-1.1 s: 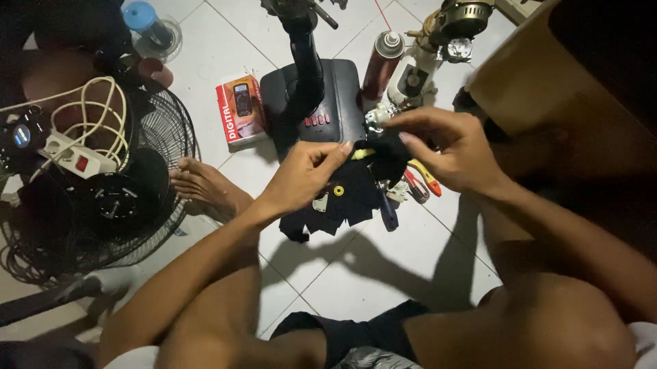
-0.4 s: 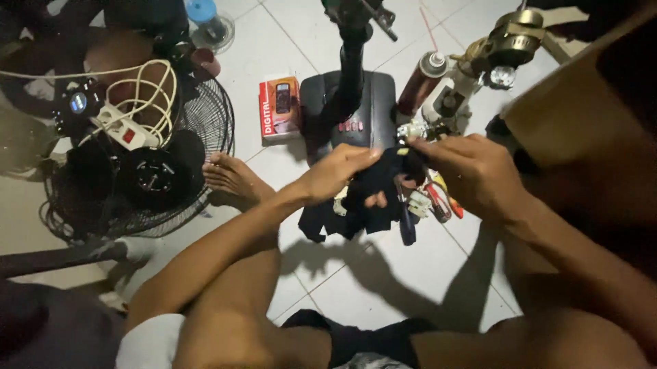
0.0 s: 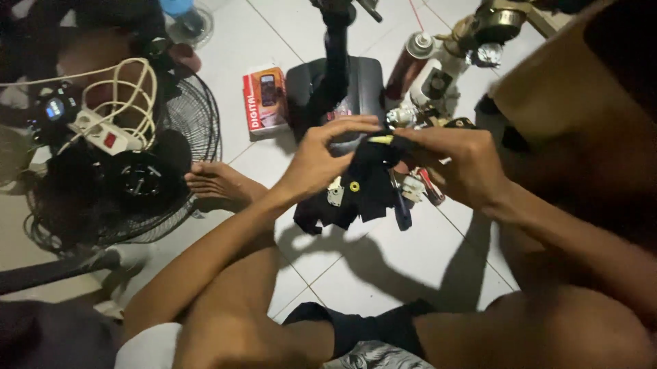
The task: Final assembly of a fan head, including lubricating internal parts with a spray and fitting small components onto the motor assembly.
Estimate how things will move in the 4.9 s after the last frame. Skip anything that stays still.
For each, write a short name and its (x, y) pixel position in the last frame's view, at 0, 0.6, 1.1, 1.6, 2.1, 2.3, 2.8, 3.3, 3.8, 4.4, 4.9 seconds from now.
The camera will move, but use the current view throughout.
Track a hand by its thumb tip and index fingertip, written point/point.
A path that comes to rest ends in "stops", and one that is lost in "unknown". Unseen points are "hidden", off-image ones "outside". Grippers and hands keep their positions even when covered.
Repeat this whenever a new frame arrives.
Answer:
black cloth rag: (374, 164) (380, 170) (383, 167) (391, 123) (421, 120) (425, 120) (394, 161) (403, 158) (416, 145) (384, 165) (386, 164)
small yellowish plastic shaft: (381, 139) (378, 142) (376, 143) hidden hidden hidden hidden (403, 161) (391, 140) hidden hidden
left hand: (375, 154)/(378, 125) (368, 159)/(387, 144) (370, 156)/(383, 140) (341, 144)/(372, 103) (354, 149)/(371, 123) (358, 148)/(375, 123) (369, 162)/(377, 141) (371, 166)/(389, 153) (361, 157)/(377, 144) (354, 160)/(382, 144) (360, 164)/(390, 149)
right hand: (412, 149)/(396, 134) (410, 151)/(392, 147) (410, 152)/(396, 146) (450, 102)/(438, 80) (467, 95)/(455, 80) (474, 88)/(461, 76) (416, 155)/(406, 151) (426, 128)/(413, 139) (445, 110)/(425, 118) (401, 162)/(399, 137) (403, 157)/(400, 147)

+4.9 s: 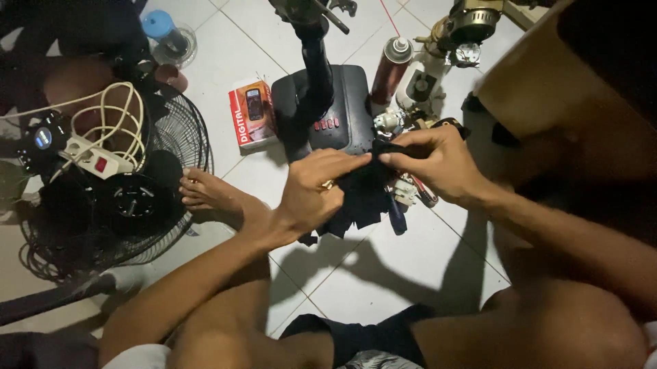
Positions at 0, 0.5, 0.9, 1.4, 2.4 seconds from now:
black cloth rag: (370, 172) (366, 172) (366, 171) (367, 179) (365, 188)
left hand: (344, 174)/(370, 158) (346, 171)/(367, 158) (340, 176)/(362, 163) (340, 184)/(361, 169) (347, 184)/(365, 179)
right hand: (386, 164)/(383, 155) (384, 168)/(384, 158) (380, 171)/(373, 154) (379, 178)/(365, 162) (382, 185)/(382, 182)

